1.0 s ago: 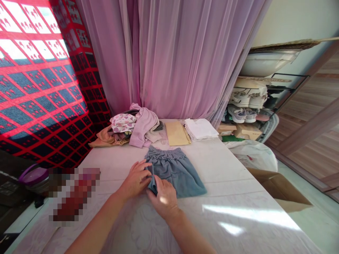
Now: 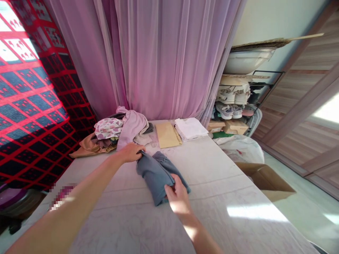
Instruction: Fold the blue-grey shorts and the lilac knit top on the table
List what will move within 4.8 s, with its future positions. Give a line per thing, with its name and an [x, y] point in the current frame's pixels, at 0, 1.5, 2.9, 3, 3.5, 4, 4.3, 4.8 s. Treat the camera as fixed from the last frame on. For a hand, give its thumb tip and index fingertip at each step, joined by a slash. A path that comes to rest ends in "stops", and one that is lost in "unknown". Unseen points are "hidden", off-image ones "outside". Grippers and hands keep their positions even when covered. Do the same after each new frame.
blue-grey shorts: [161, 176] [161, 166] [164, 180] [165, 180] [163, 180] [161, 180] [161, 180] [158, 180]
left hand: [140, 155]/[145, 155] [144, 154]/[142, 151] [160, 173]/[161, 165] [162, 175]/[162, 165] [157, 179]/[161, 178] [156, 183]/[159, 183] [157, 188]/[160, 187] [154, 189]/[160, 187]

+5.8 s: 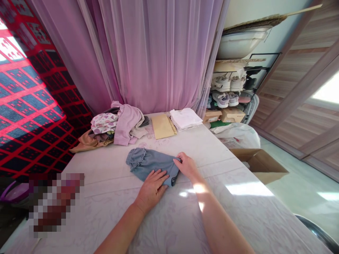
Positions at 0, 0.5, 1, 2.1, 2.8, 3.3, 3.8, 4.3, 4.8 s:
blue-grey shorts: [154, 164] [154, 163] [154, 164] [150, 164] [153, 165] [154, 163] [139, 162] [138, 162] [139, 157]
left hand: [166, 186]/[170, 176] [167, 179]/[167, 180] [162, 177]/[166, 177] [175, 179]/[171, 161] [178, 189]/[174, 183] [166, 184]/[170, 177] [126, 160]/[131, 160] [127, 165]/[119, 158] [139, 174]/[141, 163]
right hand: [175, 159]/[176, 158] [179, 156]/[177, 155] [171, 182]/[170, 181] [177, 175]/[181, 185] [178, 162]/[179, 164] [175, 157]/[175, 158] [135, 141]/[136, 145] [152, 146]/[152, 148] [153, 149]/[151, 150]

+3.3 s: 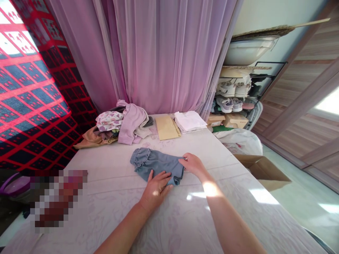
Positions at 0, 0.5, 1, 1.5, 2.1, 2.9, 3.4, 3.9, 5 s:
blue-grey shorts: [158, 164] [143, 162] [142, 162] [143, 157] [143, 156] [149, 169] [151, 168] [150, 168] [144, 145]
left hand: [171, 186]/[174, 179] [131, 159]/[135, 159] [131, 163]/[124, 156] [143, 173]/[145, 163] [136, 165]/[139, 161] [136, 160]/[134, 158] [146, 174]/[147, 165] [147, 166]/[149, 163] [139, 166]/[144, 160]
right hand: [179, 159]/[180, 159] [140, 141]/[141, 144] [157, 147]/[156, 148] [157, 149]/[154, 150] [157, 150]/[155, 151] [162, 161]/[159, 154] [156, 174]/[155, 157] [156, 175]/[151, 156] [146, 128]/[143, 127]

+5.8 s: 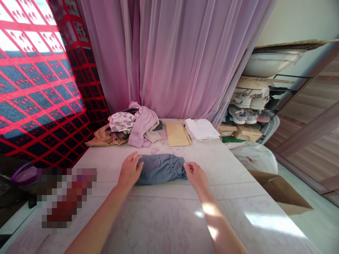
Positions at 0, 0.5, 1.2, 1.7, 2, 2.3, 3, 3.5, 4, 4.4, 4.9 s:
blue-grey shorts: [160, 169] [163, 167] [163, 166] [161, 167] [161, 162] [159, 161] [158, 165] [161, 176] [163, 173] stops
left hand: [143, 162]/[144, 158] [162, 183]/[159, 164] [153, 173]/[158, 165] [149, 180]/[150, 168] [142, 155]/[142, 156] [141, 139]/[138, 136] [139, 167]/[138, 169] [137, 179]/[136, 169] [160, 185]/[163, 179] stops
right hand: [185, 163]/[185, 165] [186, 163]/[186, 157] [188, 169]/[184, 166] [187, 153]/[185, 155] [185, 141]/[184, 143] [182, 139]/[182, 139] [183, 170]/[182, 167] [187, 170]/[188, 167] [185, 153]/[187, 149] [173, 158]/[171, 156] [167, 162]/[165, 154]

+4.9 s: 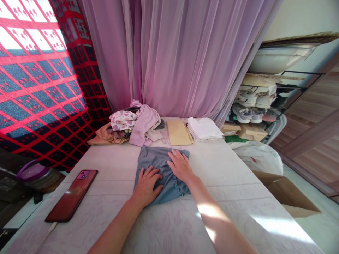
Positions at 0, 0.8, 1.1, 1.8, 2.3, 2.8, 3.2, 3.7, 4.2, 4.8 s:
left hand: [160, 186]/[162, 180] [138, 182]/[140, 178] [140, 184]/[144, 180] [132, 184]/[143, 177] [134, 185]/[144, 180] [142, 189]/[146, 180] stops
right hand: [168, 162]/[167, 154] [173, 187]/[170, 182] [151, 198]/[150, 189] [170, 202]/[168, 185] [176, 180]/[173, 177] [162, 148]/[162, 149] [157, 146]/[157, 146] [147, 145]/[146, 146] [152, 144]/[151, 145] [169, 147]/[169, 147]

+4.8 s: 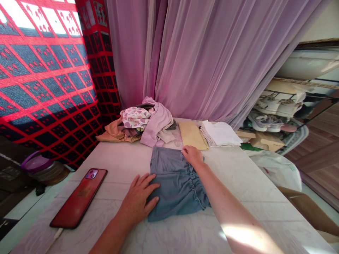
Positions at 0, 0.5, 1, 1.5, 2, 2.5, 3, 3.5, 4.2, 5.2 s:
left hand: [156, 198]/[160, 187] [152, 192]/[156, 184] [149, 189]/[157, 181] [150, 188]/[157, 183] [149, 190]/[158, 186] [152, 190]/[157, 184] [151, 191]/[157, 180] [151, 193]/[159, 184] [154, 194]/[160, 180] [158, 195]/[164, 191]
right hand: [183, 150]/[182, 150] [172, 167]/[169, 159] [152, 173]/[158, 178] [160, 173]/[163, 177] [161, 175]/[165, 178] [161, 175]/[164, 179] [155, 177]/[159, 183] [153, 149]/[157, 149] [165, 148]/[162, 148] [158, 147]/[155, 147]

